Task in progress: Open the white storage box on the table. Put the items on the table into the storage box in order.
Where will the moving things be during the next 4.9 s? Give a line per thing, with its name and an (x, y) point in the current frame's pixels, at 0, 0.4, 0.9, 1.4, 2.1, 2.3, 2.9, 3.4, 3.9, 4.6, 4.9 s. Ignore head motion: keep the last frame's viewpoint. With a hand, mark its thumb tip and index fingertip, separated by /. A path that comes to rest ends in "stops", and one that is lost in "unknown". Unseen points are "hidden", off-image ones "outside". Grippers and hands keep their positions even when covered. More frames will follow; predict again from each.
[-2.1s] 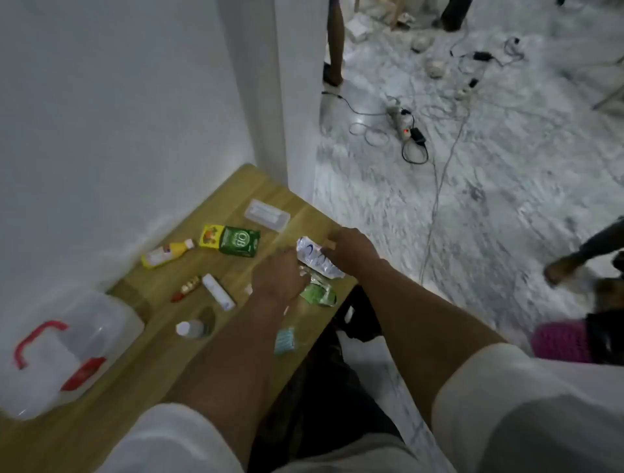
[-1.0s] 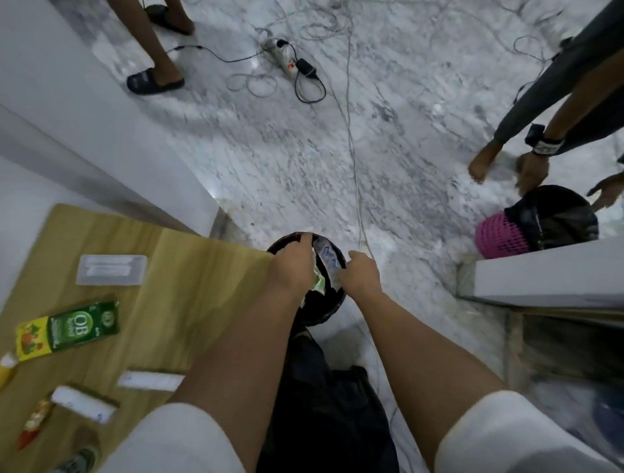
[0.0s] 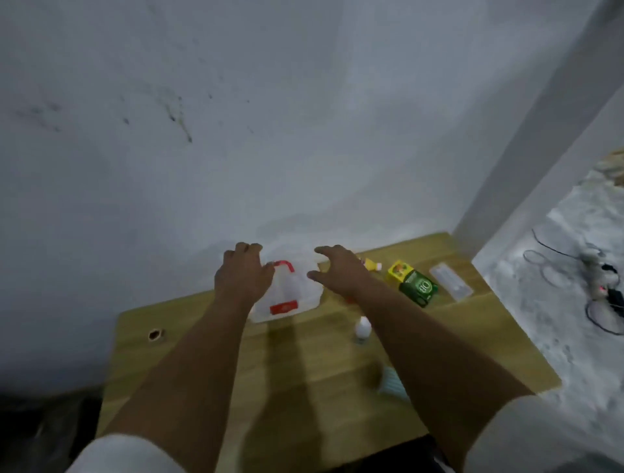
white first-aid box with clear lid and red handle: (285, 289) (285, 289) (288, 356) (291, 362) (296, 355) (295, 358) (295, 350) (297, 347) (297, 350) (295, 346) (294, 344)
green and yellow medicine carton: (412, 283) (412, 283) (412, 283) (412, 283) (412, 283) (412, 283) (402, 282) (349, 294) (308, 349) (309, 356) (309, 356)
left hand: (273, 261)/(259, 246) (262, 284)/(248, 267) (274, 364)/(253, 336) (300, 426)/(248, 367) (295, 410)/(255, 368) (293, 408)/(253, 364) (293, 394)/(257, 351) (292, 395)/(256, 348) (290, 397)/(258, 347) (288, 395)/(255, 347) (287, 392)/(258, 347)
right hand: (308, 276)/(318, 250) (298, 285)/(303, 267) (293, 407)/(295, 362) (304, 393)/(306, 380) (276, 281)/(298, 254) (288, 286)/(302, 262) (411, 304)/(422, 287) (373, 305)/(366, 283) (313, 354)/(307, 336) (399, 280)/(395, 273) (441, 306)/(452, 283)

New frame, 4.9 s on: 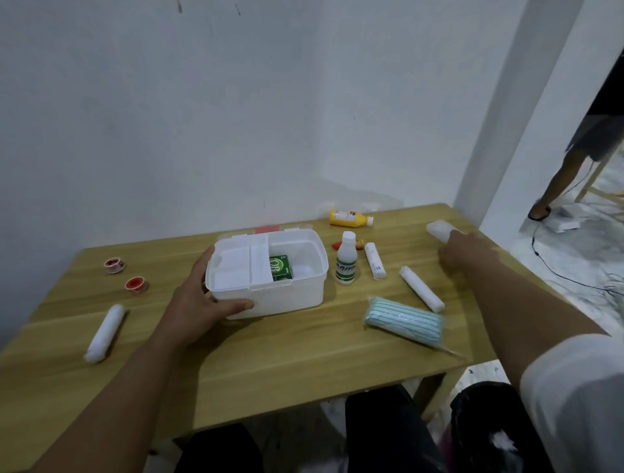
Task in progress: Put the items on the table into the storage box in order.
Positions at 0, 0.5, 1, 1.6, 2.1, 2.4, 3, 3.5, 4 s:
white first-aid box with clear lid and red handle: (267, 271) (269, 273) (268, 276) (265, 275) (266, 275) (266, 275) (267, 282) stops
small clear plastic case: (446, 232) (359, 185) (280, 261) (273, 264) (276, 259) hidden hidden hidden hidden
pack of blue face masks: (405, 321) (405, 321) (405, 321) (405, 321) (405, 321) (405, 321) (441, 398) (313, 283) (284, 300)
right hand: (443, 256)/(454, 236) (368, 204)/(369, 184) (286, 274)/(279, 251) (274, 273)/(271, 259) (275, 267)/(275, 243) (325, 215)/(323, 208) (412, 343)/(415, 306) (333, 250)/(318, 226) (303, 282)/(290, 267)

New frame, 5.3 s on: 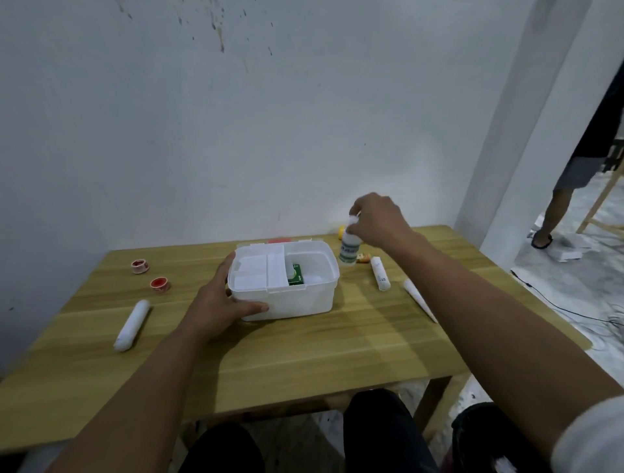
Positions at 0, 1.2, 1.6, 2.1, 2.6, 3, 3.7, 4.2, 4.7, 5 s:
white bottle with green label: (350, 242) (312, 248) stops
yellow bottle with white cap: (342, 233) (349, 229) (350, 230) (342, 183) (320, 258) stops
small orange bottle with red cap: (363, 258) (363, 258) (363, 258) (363, 258) (363, 258) (363, 258) (329, 206) (307, 268) (308, 270) (310, 272)
right hand: (351, 230)/(353, 217) (366, 231)/(361, 218) (370, 246)/(367, 236) (348, 166)/(350, 157) (320, 257)/(314, 245) (348, 238)/(341, 234) (328, 210)/(327, 197) (308, 261)/(302, 256) (312, 259)/(305, 257) (312, 267)/(305, 266)

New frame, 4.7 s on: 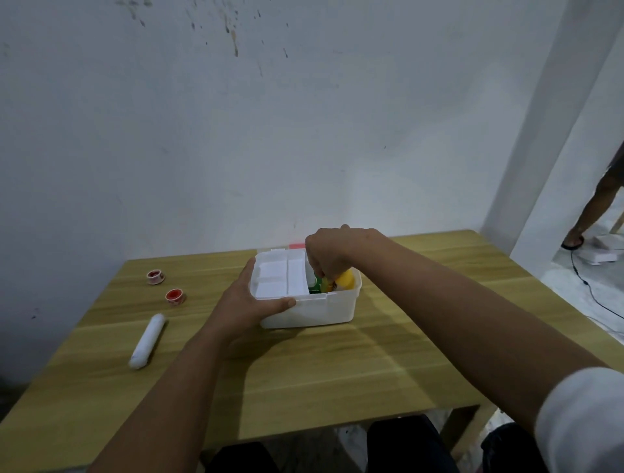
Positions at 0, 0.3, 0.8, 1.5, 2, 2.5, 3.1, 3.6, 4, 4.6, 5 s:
short white gauze roll with blue print: (404, 286) (404, 286) (404, 286) (404, 286) (404, 289) (394, 264) (345, 251) (342, 276) (348, 275) (346, 283) (346, 283)
white bandage roll: hidden hidden hidden (449, 312) (418, 298) (403, 273) (352, 249) (350, 273) (353, 270) (353, 277) (353, 277)
thick white bandage roll: (147, 340) (147, 340) (147, 340) (147, 340) (147, 340) (147, 340) (147, 340) (147, 340) (147, 340) (147, 340) (160, 321)
left hand: (295, 301)/(270, 256) (295, 301)/(270, 256) (295, 302)/(270, 257) (295, 301)/(277, 259) (298, 302)/(274, 256) (296, 301)/(275, 255) (294, 302)/(273, 257) (294, 301)/(274, 258) (294, 301)/(275, 258) (231, 268)/(210, 261) (159, 318)/(156, 325)
right hand: (332, 271)/(325, 270) (332, 280)/(325, 279) (327, 282)/(321, 272) (444, 319)/(456, 306) (402, 286)/(407, 291) (388, 252)/(389, 231) (340, 240)/(343, 217) (335, 280)/(342, 269) (347, 276)/(350, 260) (333, 304)/(345, 245) (329, 310)/(340, 248)

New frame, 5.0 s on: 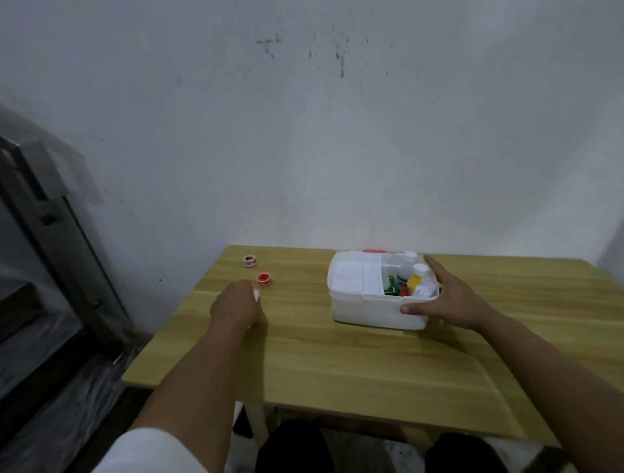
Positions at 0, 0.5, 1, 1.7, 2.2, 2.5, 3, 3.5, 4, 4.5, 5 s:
thick white bandage roll: (254, 295) (367, 261) (372, 275) stops
tape roll with red core: (264, 279) (264, 279) (264, 279) (260, 268) (262, 272) (275, 285) (352, 279) (349, 270) (354, 288) stops
left hand: (253, 293)/(250, 298) (370, 254)/(358, 250) (344, 240)/(341, 252) (265, 269)/(253, 253) (273, 276)/(264, 273) (289, 288)/(279, 283) (370, 286)/(356, 273) (357, 282)/(356, 273) (355, 277)/(354, 278) (360, 282)/(352, 286) (355, 270)/(351, 278)

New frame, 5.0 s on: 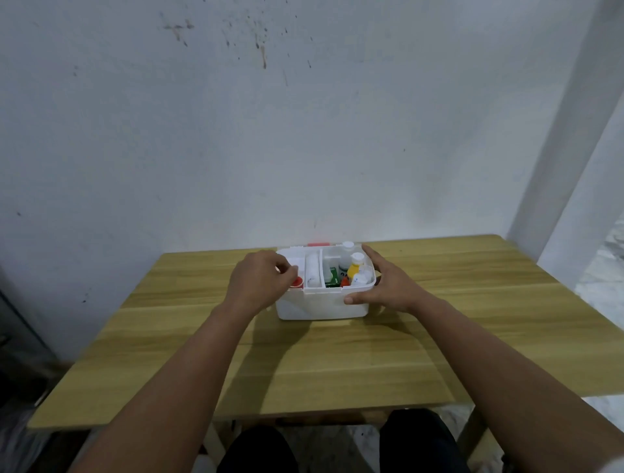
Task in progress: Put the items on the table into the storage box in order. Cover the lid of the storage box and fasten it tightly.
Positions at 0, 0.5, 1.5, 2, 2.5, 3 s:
white first-aid box with clear lid and red handle: (324, 282) (322, 282) (321, 278) (322, 285) (323, 278) (326, 248)
left hand: (293, 267)/(290, 276) (278, 237)/(282, 262) (269, 202)/(275, 228) (317, 303)/(291, 254) (308, 297)/(287, 250) (312, 266)/(296, 227)
right hand: (347, 302)/(361, 247) (359, 238)/(355, 260) (371, 211)/(359, 230) (331, 301)/(353, 255) (330, 299)/(353, 250) (332, 263)/(351, 223)

